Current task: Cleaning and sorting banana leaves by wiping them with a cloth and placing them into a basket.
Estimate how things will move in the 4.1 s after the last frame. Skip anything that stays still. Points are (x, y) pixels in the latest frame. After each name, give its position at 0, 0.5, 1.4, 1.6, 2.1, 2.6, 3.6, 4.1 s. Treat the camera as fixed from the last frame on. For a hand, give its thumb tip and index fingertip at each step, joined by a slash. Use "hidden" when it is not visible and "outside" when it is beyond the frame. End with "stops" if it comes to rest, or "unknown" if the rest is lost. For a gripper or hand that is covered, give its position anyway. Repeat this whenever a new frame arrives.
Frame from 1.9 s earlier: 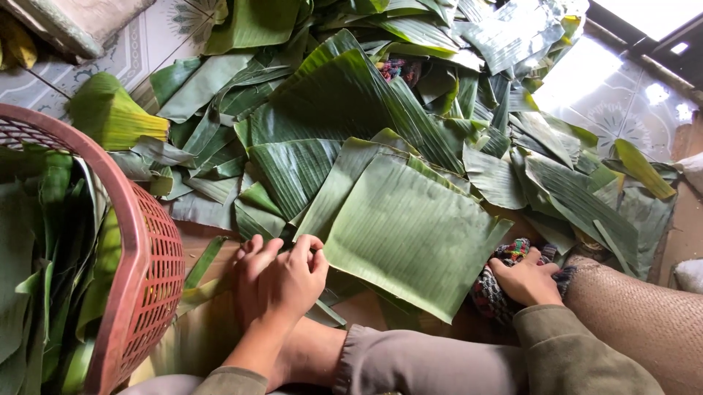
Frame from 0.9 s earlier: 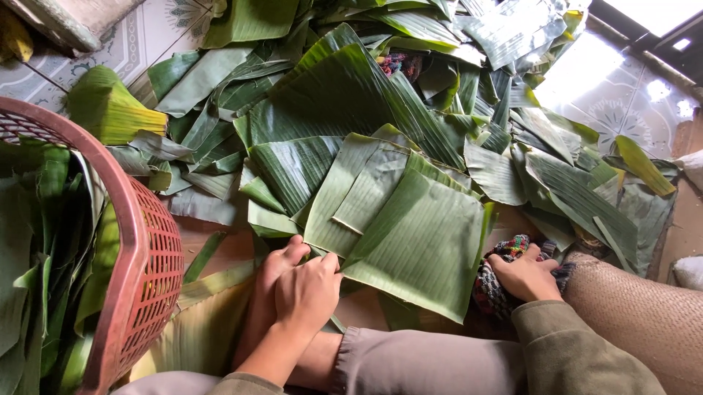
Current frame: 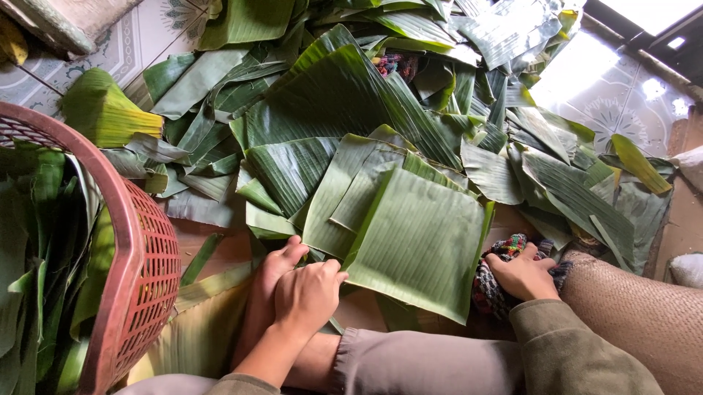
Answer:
square-cut pale green banana leaf: (420, 242) (416, 238) (414, 237) (413, 237) (411, 237) (413, 231) stops
left hand: (340, 274)/(329, 286) (346, 268)/(342, 272) (343, 261)/(344, 269) (345, 264)/(345, 281) (337, 260)/(343, 279) (337, 253)/(335, 261) (262, 235)/(264, 234) (272, 225)/(274, 219)

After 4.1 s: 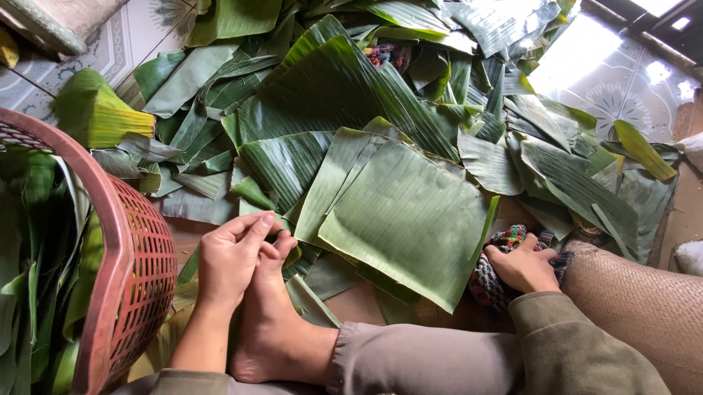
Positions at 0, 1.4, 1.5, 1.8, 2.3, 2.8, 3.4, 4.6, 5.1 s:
left hand: (268, 221)/(271, 215) (297, 227)/(295, 225) (290, 227)/(289, 220) (275, 226)/(277, 220) (290, 224)/(294, 216) (282, 220)/(287, 212) (286, 222)/(285, 209) stops

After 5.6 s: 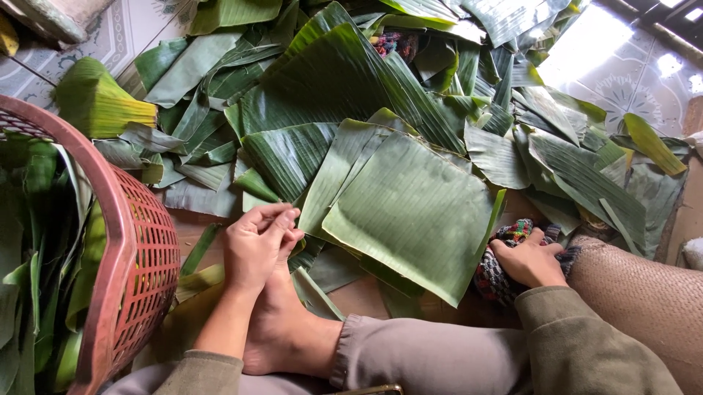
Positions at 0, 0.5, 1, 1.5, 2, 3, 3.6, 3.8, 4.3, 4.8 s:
left hand: (292, 215)/(288, 207) (282, 218)/(284, 216) (277, 218)/(273, 205) (294, 222)/(290, 220) (280, 215)/(283, 209) (273, 213)/(278, 200) (296, 225)/(281, 235) (275, 215)/(284, 206) (279, 215)/(282, 208) (286, 219)/(284, 217)
right hand: (494, 240)/(536, 235) (497, 244)/(541, 238) (490, 245)/(531, 227) (487, 243)/(530, 225) stops

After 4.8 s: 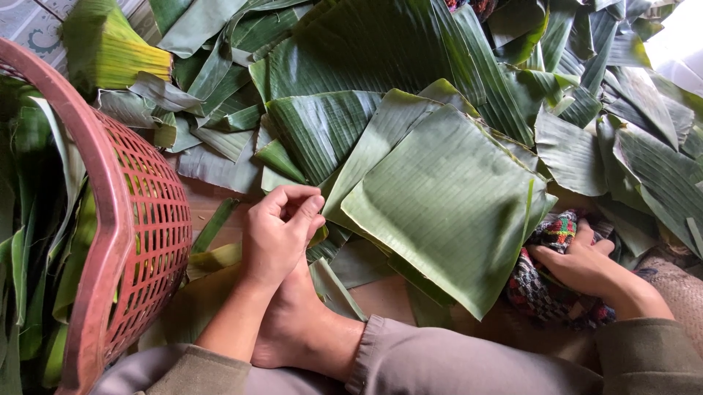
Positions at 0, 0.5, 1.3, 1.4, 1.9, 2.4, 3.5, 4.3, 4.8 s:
left hand: (319, 203)/(317, 199) (316, 197)/(319, 194) (325, 203)/(319, 204) (329, 208)/(315, 209) (312, 198)/(312, 183) (314, 196)/(320, 191) (329, 208)/(317, 209) (323, 204)/(322, 197) (330, 216)/(328, 193)

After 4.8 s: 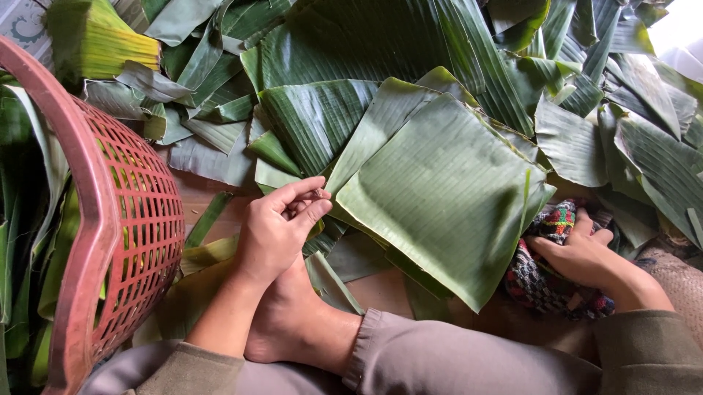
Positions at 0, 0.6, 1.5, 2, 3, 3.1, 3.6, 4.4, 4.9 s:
left hand: (326, 208)/(323, 184) (320, 195)/(319, 200) (306, 195)/(301, 165) (316, 193)/(305, 199) (311, 197)/(312, 191) (311, 196)/(311, 191) (313, 194)/(314, 179) (312, 192)/(314, 175) (323, 195)/(320, 191)
right hand: (537, 242)/(582, 218) (536, 242)/(586, 221) (536, 242)/(587, 219) (541, 253)/(590, 212) (411, 394)/(398, 378) (412, 394)/(398, 377) (410, 393)/(396, 374) (412, 388)/(394, 367) (415, 388)/(395, 364)

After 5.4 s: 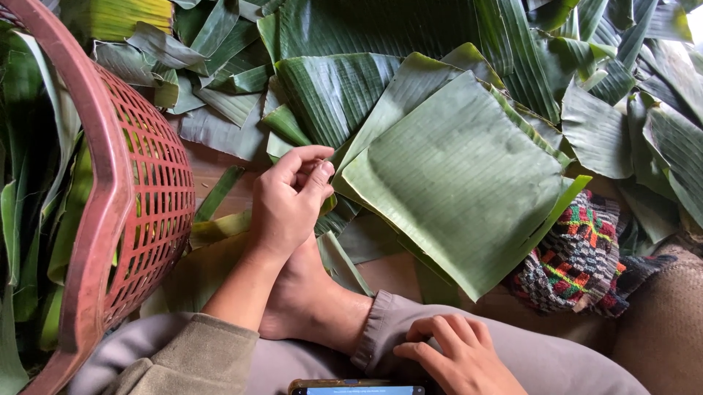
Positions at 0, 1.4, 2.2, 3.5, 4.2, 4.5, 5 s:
left hand: (329, 170)/(330, 156) (320, 169)/(328, 153) (325, 166)/(326, 147) (338, 171)/(334, 171) (327, 172)/(335, 159) (329, 170)/(333, 160) (337, 170)/(334, 172)

